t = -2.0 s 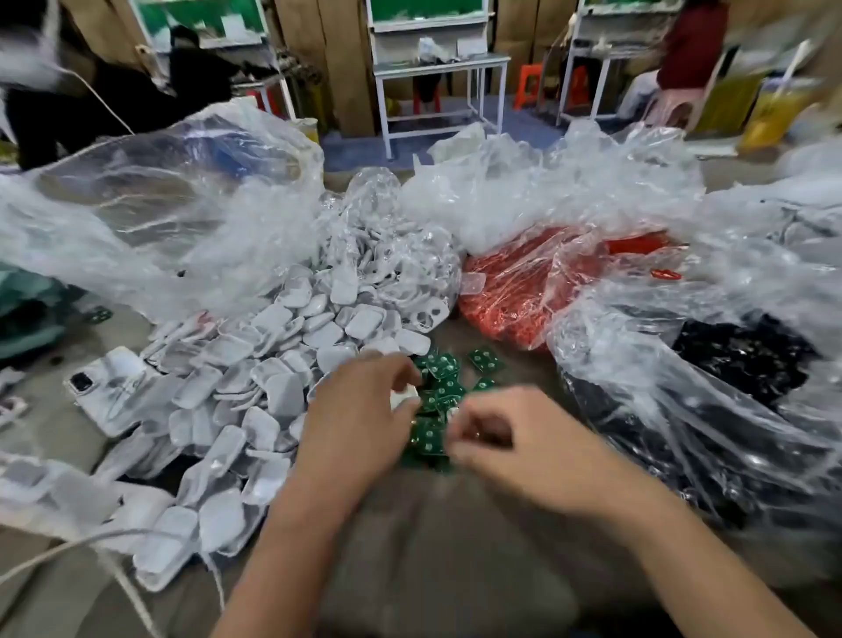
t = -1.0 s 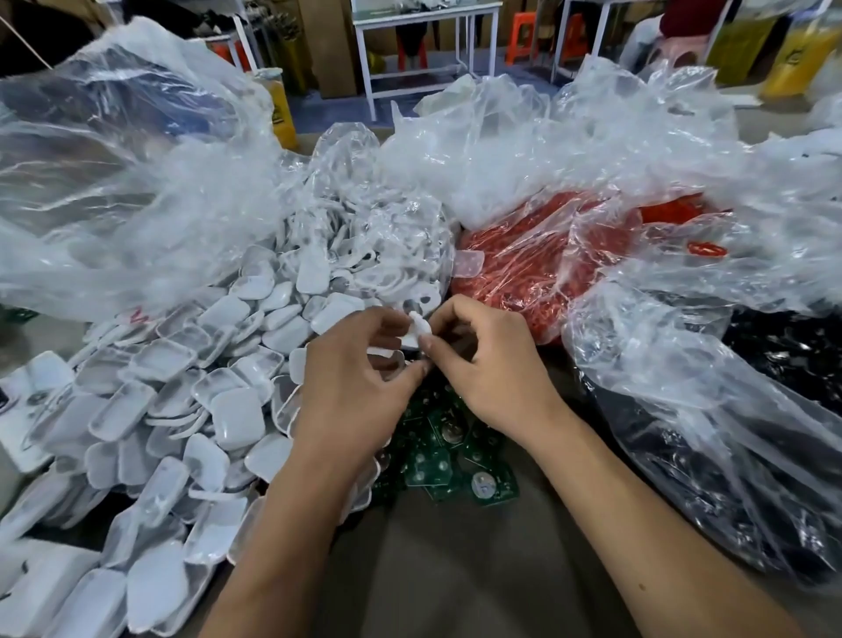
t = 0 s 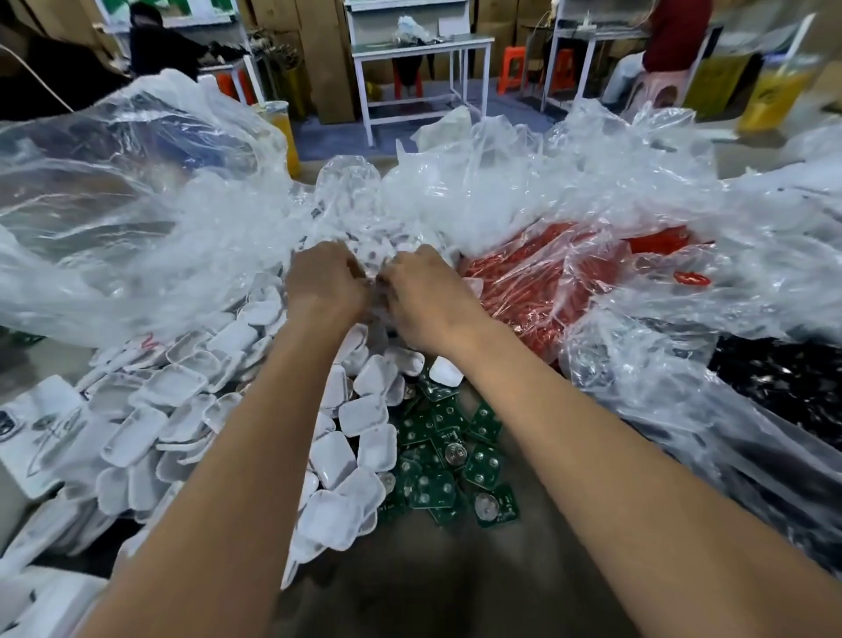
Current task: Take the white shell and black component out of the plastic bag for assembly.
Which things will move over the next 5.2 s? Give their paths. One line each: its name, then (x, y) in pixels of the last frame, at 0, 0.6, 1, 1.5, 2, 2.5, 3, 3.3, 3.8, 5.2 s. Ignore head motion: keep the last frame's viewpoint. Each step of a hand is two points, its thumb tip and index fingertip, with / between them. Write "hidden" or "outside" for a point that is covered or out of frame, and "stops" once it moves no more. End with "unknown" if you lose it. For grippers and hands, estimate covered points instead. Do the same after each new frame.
white shell with cut-out holes: hidden hidden (361, 276) (354, 250) (490, 286) (414, 305) (367, 294) (363, 291) (589, 272) (399, 314)
left hand: (354, 280)/(357, 280) (361, 298)/(345, 264) (367, 290)/(359, 271) (363, 255)/(356, 258) (502, 300)/(509, 293) (417, 299)/(410, 314) (365, 298)/(367, 293) (362, 299)/(369, 290) (571, 253)/(579, 271) (405, 313)/(416, 305)
right hand: (391, 288)/(391, 286) (405, 289)/(396, 275) (372, 274)/(367, 265) (366, 241)/(373, 239) (500, 271)/(507, 276) (444, 358)/(442, 347) (450, 359)/(441, 349) (430, 341)/(424, 335) (673, 261)/(672, 267) (453, 286)/(473, 291)

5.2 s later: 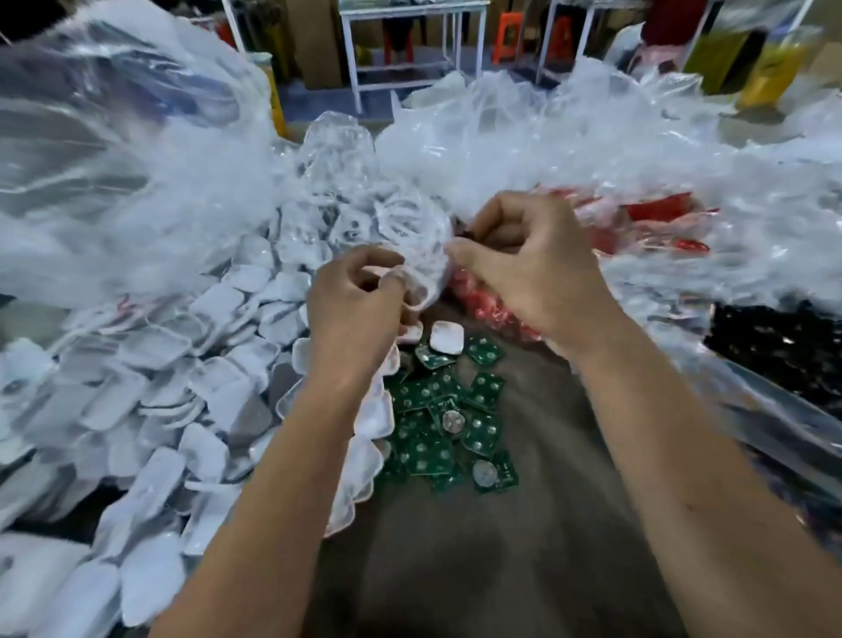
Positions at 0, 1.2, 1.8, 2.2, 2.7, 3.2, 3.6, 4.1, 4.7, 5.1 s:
white shell with cut-out holes: (391, 278) (393, 294) (400, 292) (394, 286) (364, 281) (421, 298) (429, 301) (407, 284) (406, 307) (406, 313)
black oval button: hidden (424, 289) (455, 274) (463, 300) (471, 324) (479, 347) (479, 347) (479, 347) (479, 347) hidden
left hand: (396, 277)/(409, 268) (381, 281)/(378, 283) (384, 296)/(403, 277) (373, 309)/(395, 265) (366, 278)/(364, 267) (421, 298)/(427, 283) (427, 310)/(435, 287) (426, 278)/(414, 293) (395, 284)/(417, 298) (392, 294)/(416, 305)
right hand: (449, 247)/(469, 253) (412, 311)/(422, 279) (457, 273)/(440, 279) (459, 288)/(450, 293) (435, 317)/(443, 321) (613, 226)/(619, 213) (588, 203)/(592, 192) (596, 200)/(595, 191) (460, 280)/(453, 270) (464, 275)/(435, 260)

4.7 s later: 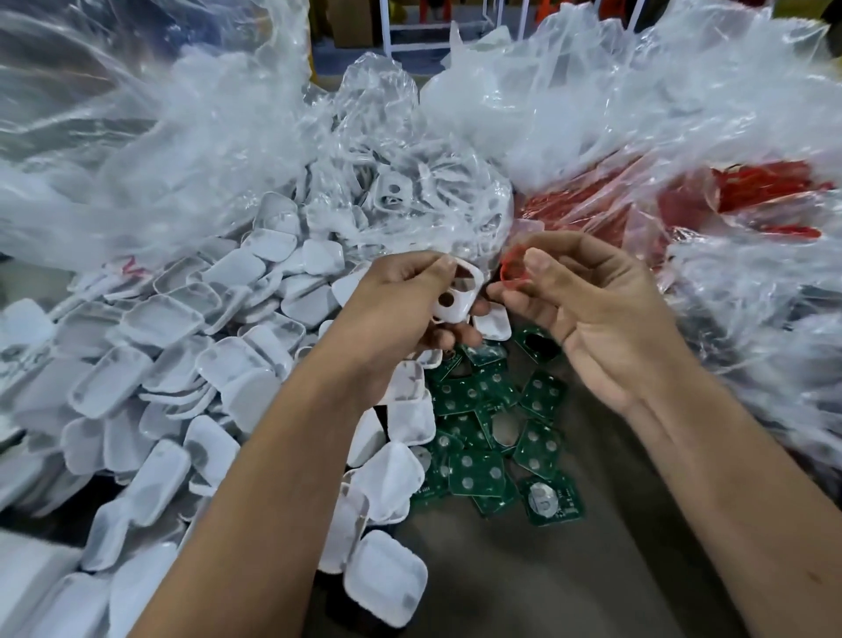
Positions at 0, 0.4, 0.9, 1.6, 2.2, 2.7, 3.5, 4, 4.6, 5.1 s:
white shell with cut-out holes: (455, 291) (455, 297) (451, 311) (447, 298) (450, 301) (445, 295) (489, 288) stops
red oval ring: (514, 267) (522, 265) (512, 292) (505, 279) (513, 282) (502, 275) (494, 282) stops
left hand: (444, 262)/(469, 280) (440, 274)/(468, 288) (445, 282)/(475, 299) (456, 290)/(478, 297) (452, 293)/(472, 292) (447, 305)/(481, 270) (497, 308)/(506, 267) (500, 309)/(508, 269) (494, 300)/(505, 271) (505, 305)/(511, 276)
right hand: (533, 262)/(523, 249) (543, 257)/(506, 235) (529, 276)/(490, 271) (528, 282)/(500, 254) (539, 279)/(534, 277) (539, 274)/(531, 262) (508, 273)/(512, 271) (503, 273)/(511, 277) (504, 274)/(512, 281) (507, 277)/(516, 283)

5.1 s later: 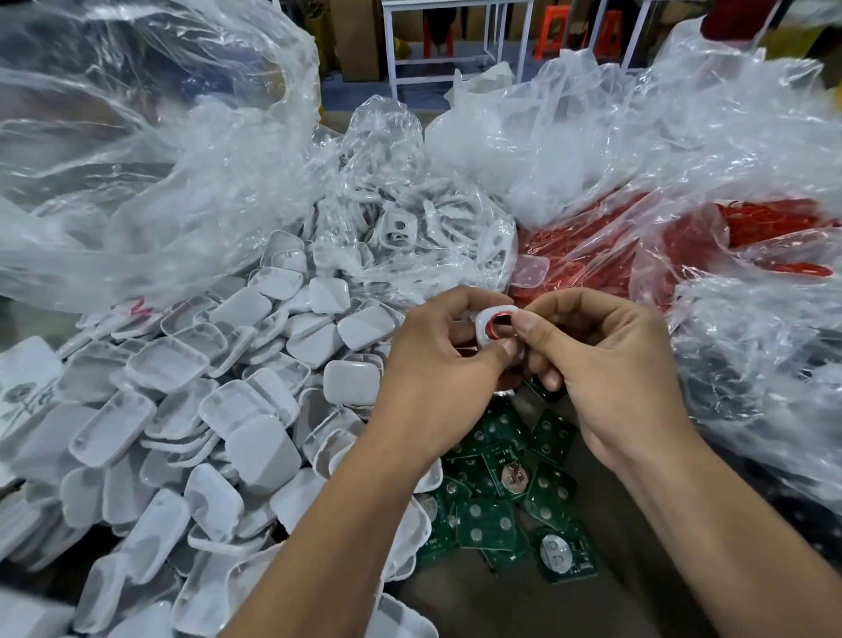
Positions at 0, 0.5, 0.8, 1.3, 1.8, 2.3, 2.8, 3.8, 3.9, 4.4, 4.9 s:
white shell with cut-out holes: (499, 329) (498, 331) (496, 330) (495, 330) (494, 332) (491, 330) (493, 325) (503, 311) (505, 307) (506, 314) (499, 316)
red oval ring: (500, 325) (500, 329) (498, 328) (498, 326) (496, 327) (494, 327) (494, 323) (501, 311) (511, 305) (514, 313) (506, 314)
left hand: (512, 344)/(518, 316) (507, 349)/(526, 318) (509, 349)/(524, 324) (506, 350)/(523, 323) (507, 352)/(525, 323) (501, 346)/(524, 326) (486, 331)/(515, 313) (491, 321)/(521, 299) (491, 319)/(518, 298) (516, 331)/(528, 300) (499, 333)/(519, 307)
right hand: (514, 316)/(524, 322) (510, 321)/(519, 324) (509, 321)/(519, 324) (512, 317)/(522, 323) (512, 317)/(522, 323) (507, 319)/(516, 323) (504, 321)/(517, 321) (504, 320)/(517, 306) (516, 310)/(534, 293) (526, 311)/(532, 304) (519, 313)/(519, 311)

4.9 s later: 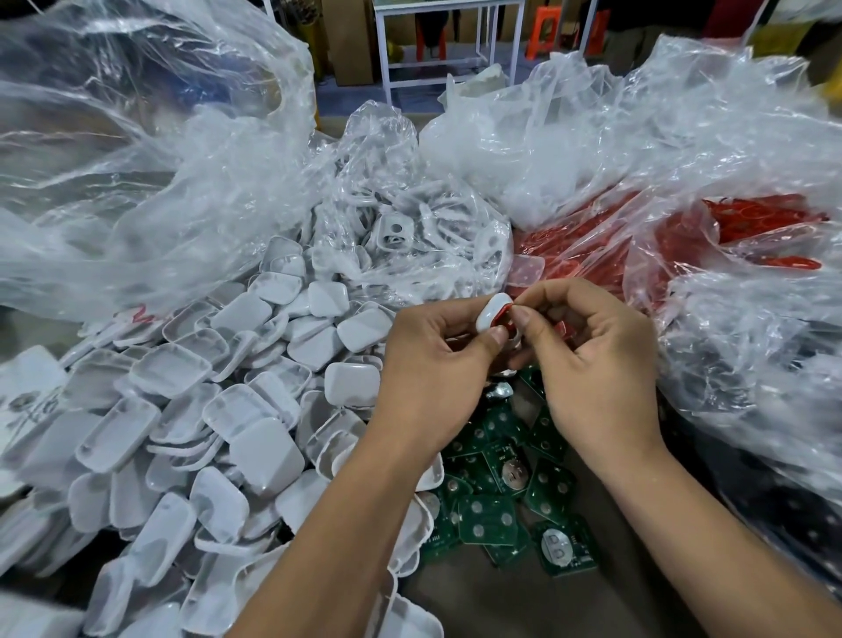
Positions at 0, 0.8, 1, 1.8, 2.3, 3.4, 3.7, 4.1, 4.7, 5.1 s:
white shell with cut-out holes: (496, 316) (506, 294) (511, 302) (498, 321) (484, 304) (441, 316) (440, 299) (455, 310) stops
black oval button: (545, 379) (545, 379) (545, 379) (545, 379) (545, 379) (509, 321) (510, 320) (524, 312) (508, 312) (490, 324)
red oval ring: (503, 313) (508, 299) (495, 304) (488, 305) (475, 292) (447, 300) (444, 300) (450, 304) (458, 309) (448, 312)
left hand: (497, 332)/(516, 307) (488, 302)/(506, 297) (486, 309)/(494, 281) (474, 310)/(481, 306) (475, 295)/(469, 286) (439, 294)/(466, 277) (447, 317)/(450, 300) (435, 327)/(465, 302) (432, 301)/(453, 288) (428, 295)/(443, 295)
right hand: (516, 312)/(515, 310) (507, 308)/(510, 287) (501, 311)/(502, 285) (495, 311)/(483, 304) (591, 255)/(557, 276) (505, 346)/(500, 299) (505, 344)/(502, 297) (535, 293)/(515, 310) (518, 319)/(509, 302) (511, 319)/(494, 311)

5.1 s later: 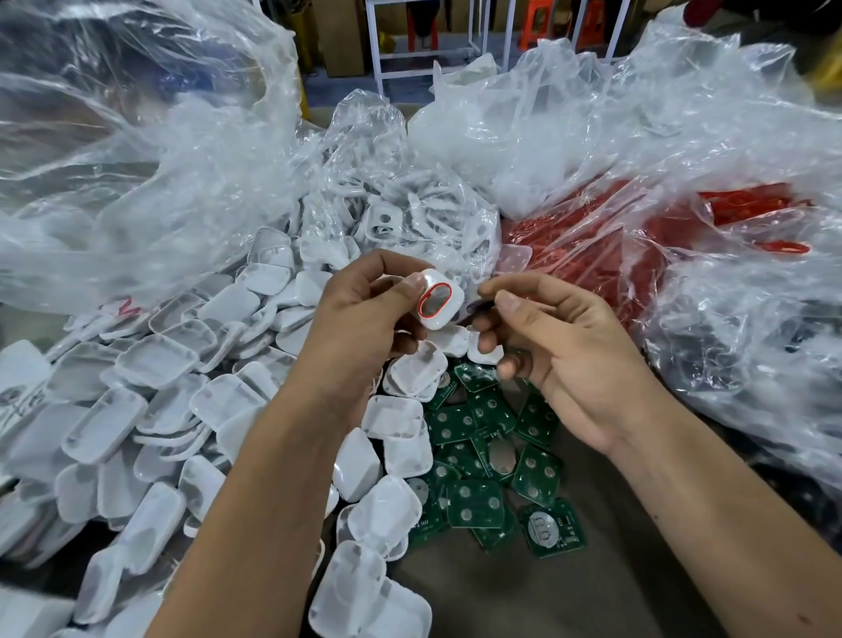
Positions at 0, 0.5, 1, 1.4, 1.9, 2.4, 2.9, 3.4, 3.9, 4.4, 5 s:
white shell with cut-out holes: (437, 299) (434, 300) (454, 303) (465, 309) (475, 307) (479, 280) (475, 283) (477, 280) (486, 272) (615, 137) (569, 156)
black oval button: (476, 312) (472, 318) (462, 312) (472, 321) (477, 319) (477, 309) (476, 299) (476, 287) (490, 276) (530, 213) (573, 144)
red oval ring: (435, 301) (431, 305) (459, 313) (471, 322) (477, 320) hidden hidden hidden hidden hidden hidden
left hand: (416, 284)/(430, 284) (415, 276)/(437, 270) (450, 295)/(457, 264) (468, 304)/(475, 267) (465, 298)/(461, 285) (474, 293)/(481, 286) (461, 278)/(484, 286) (458, 279)/(486, 280) (468, 271)/(487, 273) (607, 132)/(630, 131) (568, 159)/(592, 155)
right hand: (497, 306)/(480, 299) (484, 323)/(481, 301) (487, 325)/(478, 301) (475, 320)/(492, 296) (476, 325)/(502, 288) (489, 307)/(516, 276) (487, 300)/(495, 275) (472, 302)/(477, 281) (481, 294)/(492, 277) outside/(642, 48) (654, 133)/(656, 134)

